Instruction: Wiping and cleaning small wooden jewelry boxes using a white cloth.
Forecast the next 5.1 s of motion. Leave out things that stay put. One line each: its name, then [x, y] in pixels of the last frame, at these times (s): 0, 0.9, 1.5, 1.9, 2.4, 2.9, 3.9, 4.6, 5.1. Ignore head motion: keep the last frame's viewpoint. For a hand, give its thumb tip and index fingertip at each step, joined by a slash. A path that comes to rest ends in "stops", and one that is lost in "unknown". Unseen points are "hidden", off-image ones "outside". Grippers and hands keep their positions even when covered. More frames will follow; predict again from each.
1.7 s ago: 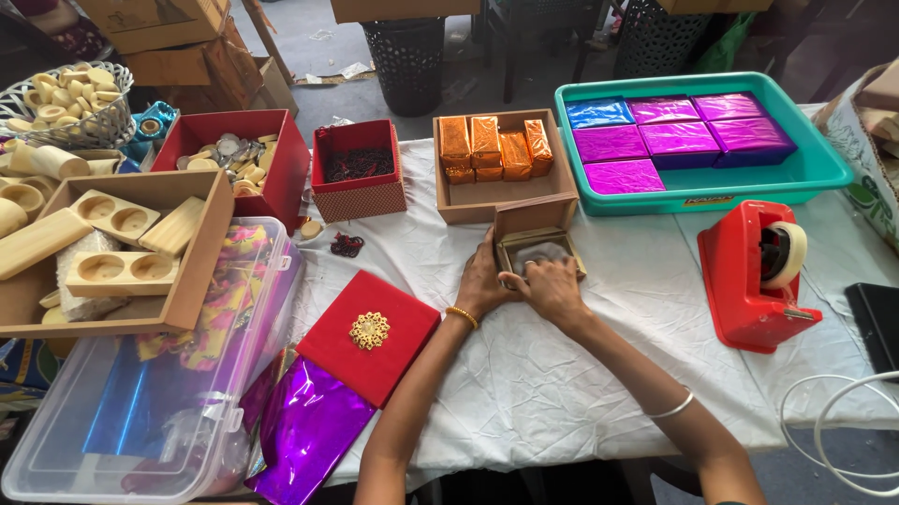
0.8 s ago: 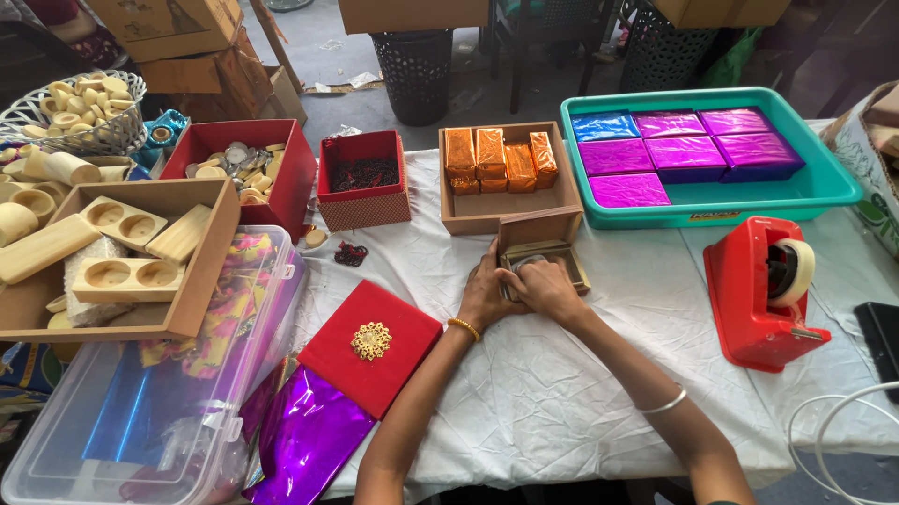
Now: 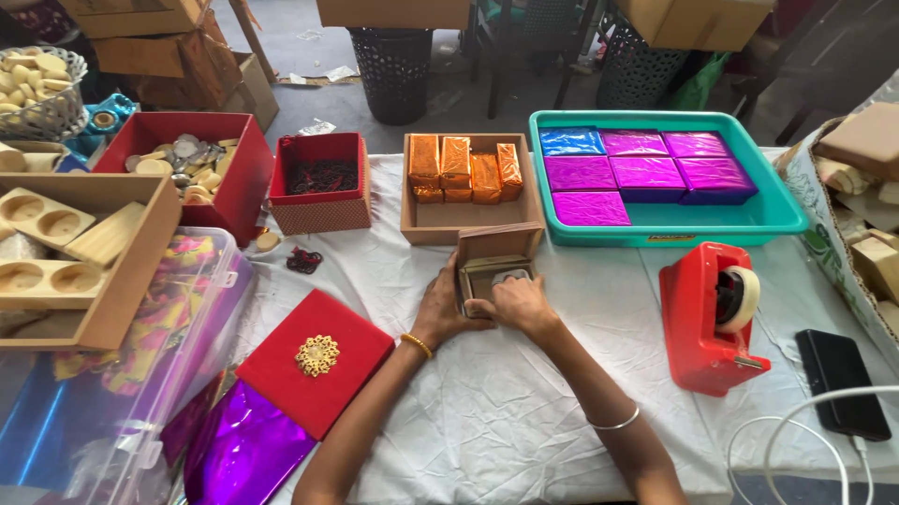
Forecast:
white cloth: [511, 276] [516, 272] [489, 275] [515, 271] [505, 272] [493, 278] [482, 275] [493, 282] [496, 278]
right hand: [467, 306]/[504, 305] [474, 293]/[499, 294] [463, 292]/[480, 292] [468, 296]/[502, 295] [479, 291]/[507, 289] [477, 286]/[509, 288] [462, 295]/[492, 297] [503, 289]/[506, 285] [495, 279]/[516, 276]

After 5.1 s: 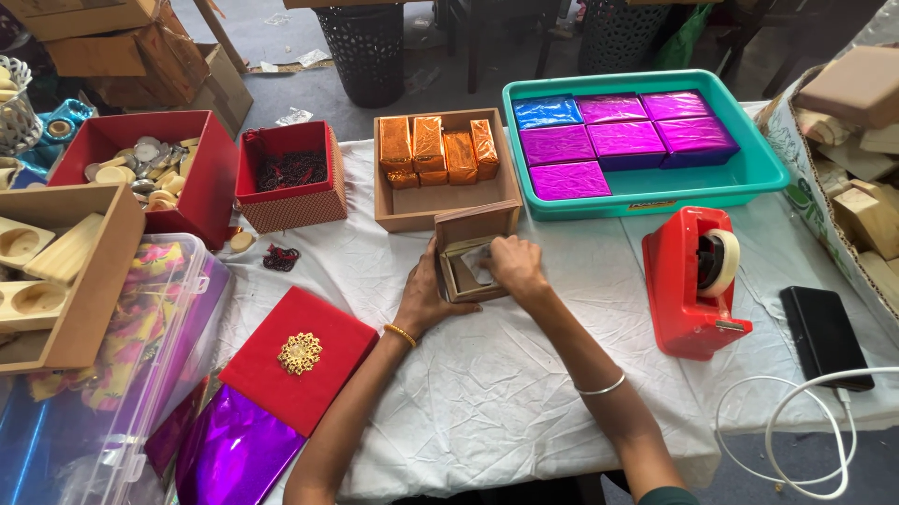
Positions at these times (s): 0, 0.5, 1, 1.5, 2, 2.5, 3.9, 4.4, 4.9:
white cloth: [478, 262] [459, 273] [494, 227] [546, 218] [558, 212] [535, 231] [449, 248] stops
small hinged wooden jewelry box: [476, 252] [477, 252] [492, 265] [492, 265] [492, 265] [492, 265] [470, 259] stops
left hand: [477, 312]/[433, 232] [474, 313]/[431, 235] outside outside outside outside [467, 288]/[427, 232] [467, 285]/[425, 231] [462, 282]/[426, 230]
right hand: [476, 263]/[498, 258] [464, 285]/[475, 278] [492, 236]/[495, 222] [545, 230]/[548, 213] [557, 227]/[560, 209] [539, 247]/[536, 231] [458, 266]/[461, 264] [450, 269]/[458, 264] [442, 274]/[456, 267]

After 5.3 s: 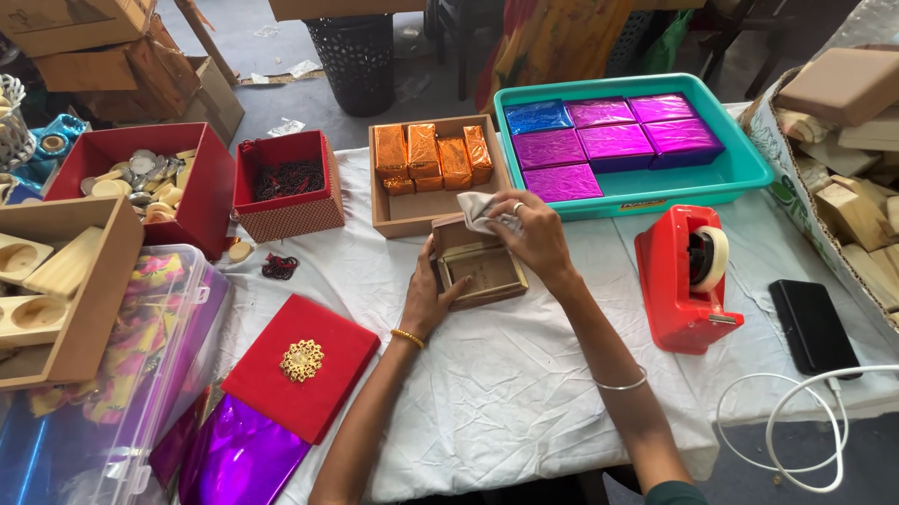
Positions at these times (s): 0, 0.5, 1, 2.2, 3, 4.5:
white cloth: [478, 210] [444, 221] [484, 213] [501, 210] [494, 242] [480, 235]
small hinged wooden jewelry box: [478, 260] [474, 257] [471, 261] [468, 258] [463, 256] [458, 259]
right hand: [489, 225]/[491, 216] [460, 238]/[437, 217] [493, 224]/[489, 204] [504, 218]/[512, 193] [502, 237]/[504, 232] [478, 231]/[492, 231]

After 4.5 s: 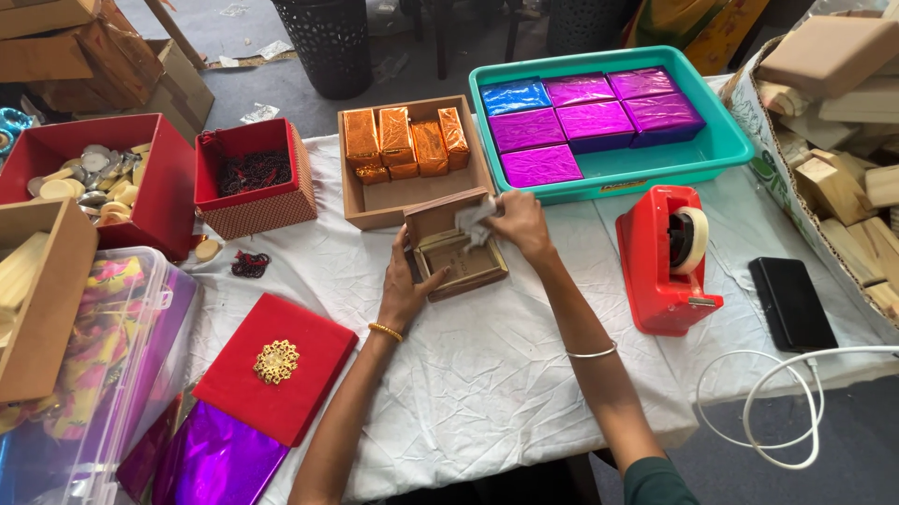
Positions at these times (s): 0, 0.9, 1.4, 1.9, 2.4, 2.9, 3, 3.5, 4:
right hand: [472, 216]/[486, 216] [474, 209]/[492, 201] [472, 206]/[492, 195] [479, 211]/[493, 201] [475, 222]/[487, 208] [482, 210]/[493, 200] [482, 205]/[496, 186] [483, 209]/[492, 197] [484, 207]/[490, 195]

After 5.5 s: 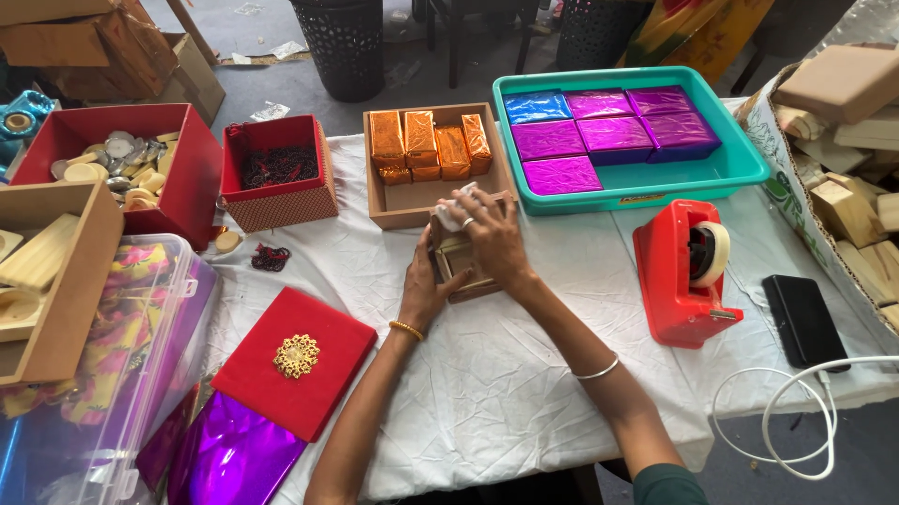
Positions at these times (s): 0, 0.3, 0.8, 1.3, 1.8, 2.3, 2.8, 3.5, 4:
white cloth: [452, 210] [494, 203] [431, 219] [439, 238] [442, 236] [441, 231] [467, 226] [463, 233] [473, 234]
left hand: [470, 274]/[430, 224] [469, 274]/[430, 224] [464, 273]/[431, 229] [465, 273]/[437, 241] [468, 271]/[432, 233] stops
right hand: [470, 226]/[444, 203] [503, 216]/[496, 196] [435, 227]/[435, 207] [441, 245]/[448, 226] [447, 241]/[454, 223] [445, 233]/[456, 215] [486, 232]/[483, 221] [469, 242]/[468, 245] [466, 231]/[485, 228]

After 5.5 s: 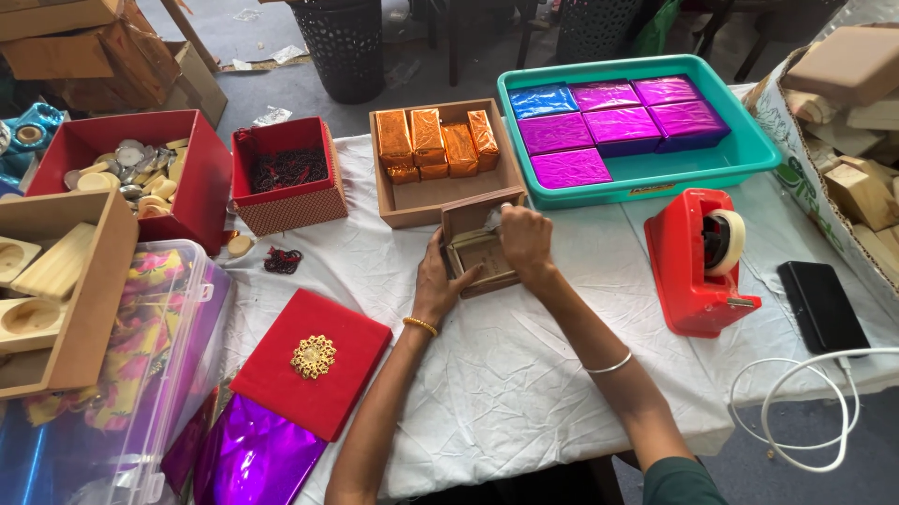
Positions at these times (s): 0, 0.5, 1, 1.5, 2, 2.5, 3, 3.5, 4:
white cloth: [496, 219] [462, 231] [493, 212] [492, 222] [470, 227] [493, 222] [469, 227] [459, 235] [454, 240]
right hand: [504, 223]/[507, 218] [467, 241]/[462, 228] [503, 211]/[503, 202] [501, 225]/[505, 226] [478, 232]/[477, 223] [489, 230]/[502, 211] [476, 233]/[476, 226] [464, 242]/[465, 232] [454, 247]/[456, 234]

